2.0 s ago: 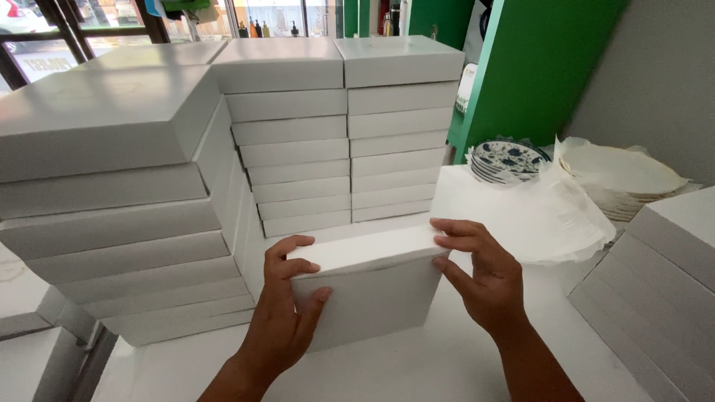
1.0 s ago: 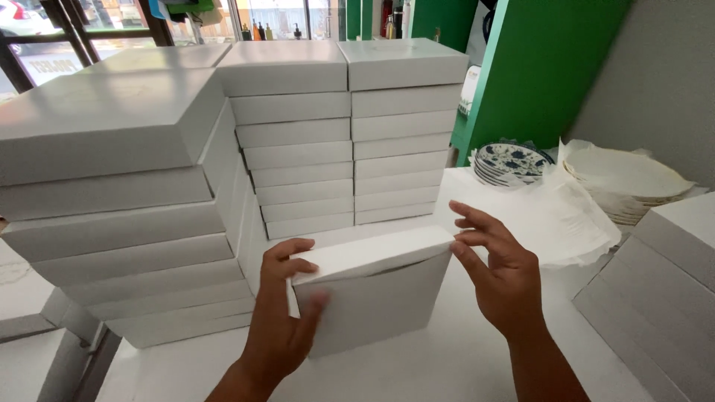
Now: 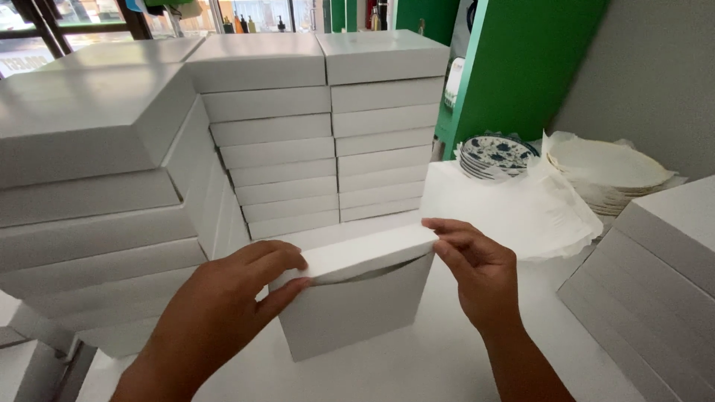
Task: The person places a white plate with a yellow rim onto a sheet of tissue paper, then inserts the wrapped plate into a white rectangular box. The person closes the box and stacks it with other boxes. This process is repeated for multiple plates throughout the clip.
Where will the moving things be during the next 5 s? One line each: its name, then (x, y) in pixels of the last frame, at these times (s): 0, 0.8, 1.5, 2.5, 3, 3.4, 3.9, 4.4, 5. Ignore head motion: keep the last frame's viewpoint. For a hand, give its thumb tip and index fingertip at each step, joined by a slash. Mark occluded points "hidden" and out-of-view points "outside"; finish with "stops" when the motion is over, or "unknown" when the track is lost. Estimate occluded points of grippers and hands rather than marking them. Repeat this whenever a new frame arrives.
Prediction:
white box with gold emblem: (353, 293) (354, 295) (355, 294) (350, 294) (335, 301) stops
left hand: (304, 282)/(300, 276) (298, 289)/(304, 270) (299, 291)/(298, 266) (310, 298)/(295, 268) (260, 289)/(278, 279) (278, 307)/(263, 295) (280, 303)/(265, 302) (283, 300)/(269, 279) (285, 299)/(274, 282)
right hand: (440, 243)/(431, 247) (438, 252)/(432, 245) (440, 242)/(429, 239) (410, 258)/(415, 248) (325, 278)/(326, 269) (299, 277)/(299, 278) (297, 287)/(294, 285) (264, 297)/(254, 293) (275, 294)/(261, 295)

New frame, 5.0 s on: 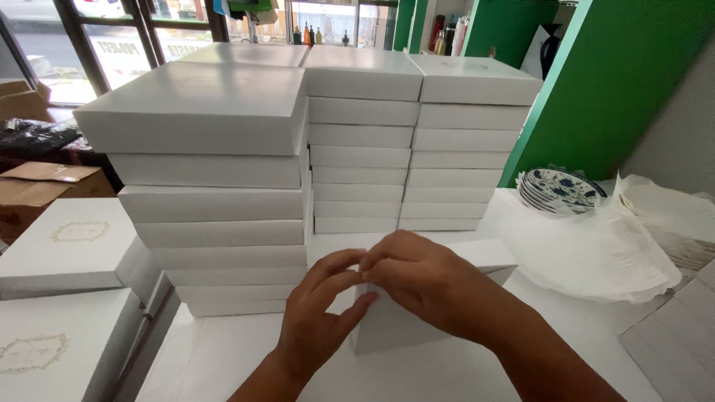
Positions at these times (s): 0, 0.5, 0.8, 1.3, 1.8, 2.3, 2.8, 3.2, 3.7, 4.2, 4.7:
left hand: (373, 291)/(369, 273) (372, 293)/(370, 279) (372, 293)/(370, 281) (373, 294)/(363, 273) (369, 288)/(370, 271) (372, 291)/(369, 265) (370, 289)/(372, 267) (371, 288)/(364, 261) (373, 286)/(370, 262) (368, 285)/(367, 258) (373, 291)/(362, 256)
right hand: (376, 283)/(365, 282) (390, 290)/(372, 274) (385, 282)/(373, 274) (384, 280)/(377, 274) (375, 275)/(379, 273) (381, 271)/(379, 272) (383, 271)/(391, 273) (382, 281)/(350, 263) (393, 260)/(362, 268) (391, 266)/(354, 263) (379, 264)/(368, 262)

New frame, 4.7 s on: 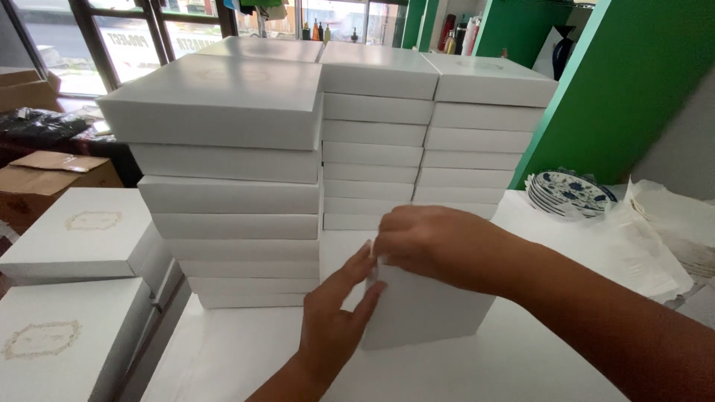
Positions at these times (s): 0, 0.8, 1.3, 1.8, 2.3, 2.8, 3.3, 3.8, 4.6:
left hand: (383, 288)/(374, 253) (394, 297)/(377, 252) (387, 294)/(378, 253) (382, 292)/(380, 252) (384, 290)/(382, 256) (382, 290)/(382, 254) (384, 290)/(384, 255) (382, 290)/(384, 256) (388, 287)/(395, 263)
right hand: (391, 261)/(380, 259) (390, 264)/(390, 252) (396, 253)/(399, 254) (401, 259)/(388, 258) (407, 265)/(381, 262) (401, 258)/(394, 261) (403, 259)/(398, 249) (394, 261)/(403, 265) (434, 268)/(448, 267)

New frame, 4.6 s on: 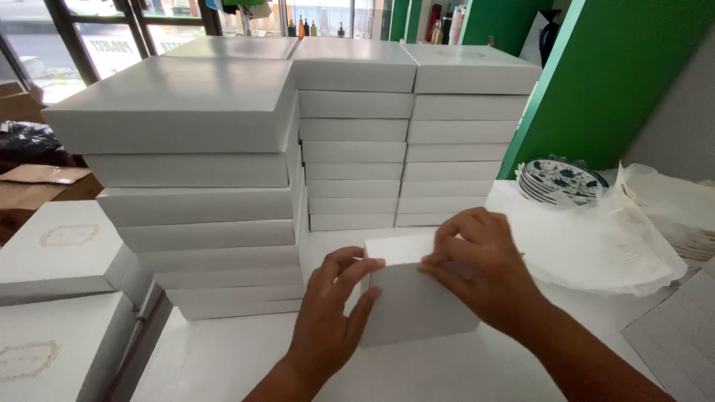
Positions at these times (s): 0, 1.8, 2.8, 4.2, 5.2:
white box with gold emblem: (429, 288) (629, 362) outside outside outside
stack of white boxes: (681, 333) (681, 333) (681, 333) outside outside
left hand: (374, 289)/(380, 263) outside outside outside/(714, 296) outside/(713, 295)
right hand: (422, 266)/(435, 265) outside/(678, 334) outside outside outside

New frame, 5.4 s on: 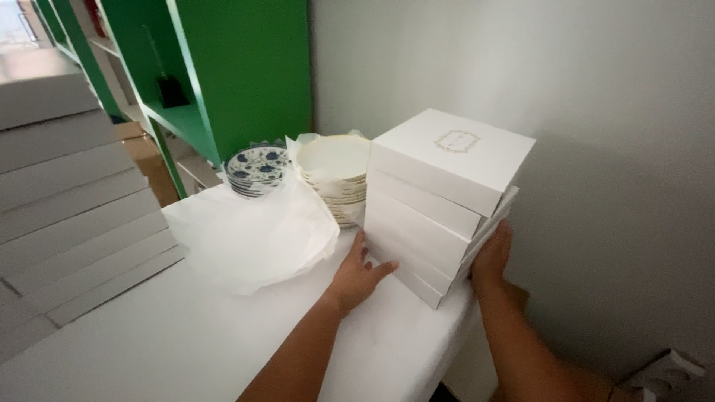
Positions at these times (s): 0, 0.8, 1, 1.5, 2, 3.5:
stack of white boxes: (429, 241) (411, 237) stops
left hand: (399, 264)/(359, 235) outside outside outside outside outside
right hand: (507, 230)/(498, 226) (295, 187)/(306, 183) (258, 219)/(263, 177) (255, 225)/(268, 230) (300, 172)/(307, 176) (292, 167)/(287, 178)

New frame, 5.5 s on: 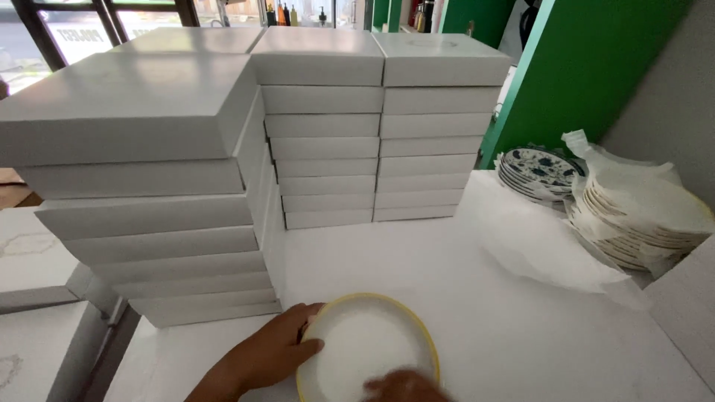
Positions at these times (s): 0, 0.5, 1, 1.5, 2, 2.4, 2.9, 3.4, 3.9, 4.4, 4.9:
white plate with yellow rim: (369, 352) (366, 361) (372, 351) (380, 343) (532, 328) (533, 369) (529, 376) stops
white plate with yellow rim: (369, 357) (366, 366) (368, 367) (362, 389) (367, 379) stops
white tissue paper sheet: hidden hidden hidden outside (373, 367) (372, 370) (368, 374) (376, 282) (369, 369) (359, 371) (357, 373)
left hand: (315, 342)/(340, 316) (314, 339)/(290, 350) (325, 312)/(299, 333) (318, 307)/(339, 304) (330, 319)/(328, 301) (310, 320)/(305, 334) (317, 310)/(318, 324) (299, 304)/(307, 303) outside/(304, 392) (336, 382)/(335, 318) outside/(330, 319)
right hand: outside (408, 328)/(432, 336) (410, 316)/(414, 333) (428, 299)/(435, 329) (585, 334)/(577, 316) (589, 372)/(575, 359) (520, 330)/(539, 307) (455, 315)/(442, 298) outside/(430, 394) (374, 384)/(381, 320) (348, 398)/(378, 316)

